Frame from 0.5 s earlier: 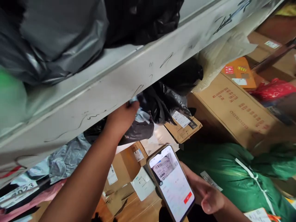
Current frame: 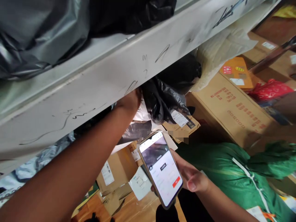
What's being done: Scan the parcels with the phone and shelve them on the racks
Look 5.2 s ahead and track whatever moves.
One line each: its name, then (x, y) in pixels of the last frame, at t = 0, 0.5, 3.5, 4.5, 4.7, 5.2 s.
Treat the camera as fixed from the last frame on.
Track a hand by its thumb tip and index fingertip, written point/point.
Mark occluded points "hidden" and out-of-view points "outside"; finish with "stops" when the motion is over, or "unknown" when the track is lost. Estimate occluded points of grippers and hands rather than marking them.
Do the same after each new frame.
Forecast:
smartphone: (160, 168) hidden (134, 135) (155, 112) (157, 110) (147, 134)
light gray plastic parcel: hidden (134, 111) hidden (129, 131) (126, 131) (124, 139)

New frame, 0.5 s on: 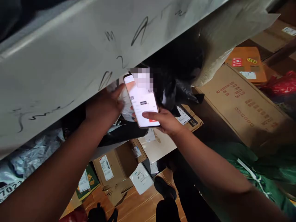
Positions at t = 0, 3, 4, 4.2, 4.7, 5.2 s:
smartphone: hidden (119, 137) (146, 110) (149, 108) (135, 135) (99, 148)
light gray plastic parcel: (127, 108) hidden (122, 130) (119, 130) (114, 138) (106, 146)

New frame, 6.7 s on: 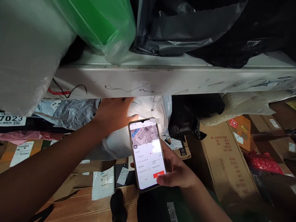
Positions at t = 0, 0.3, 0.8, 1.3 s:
right hand: (157, 186)/(146, 141) (156, 188)/(144, 143) (153, 183)/(145, 142) (152, 176)/(145, 144)

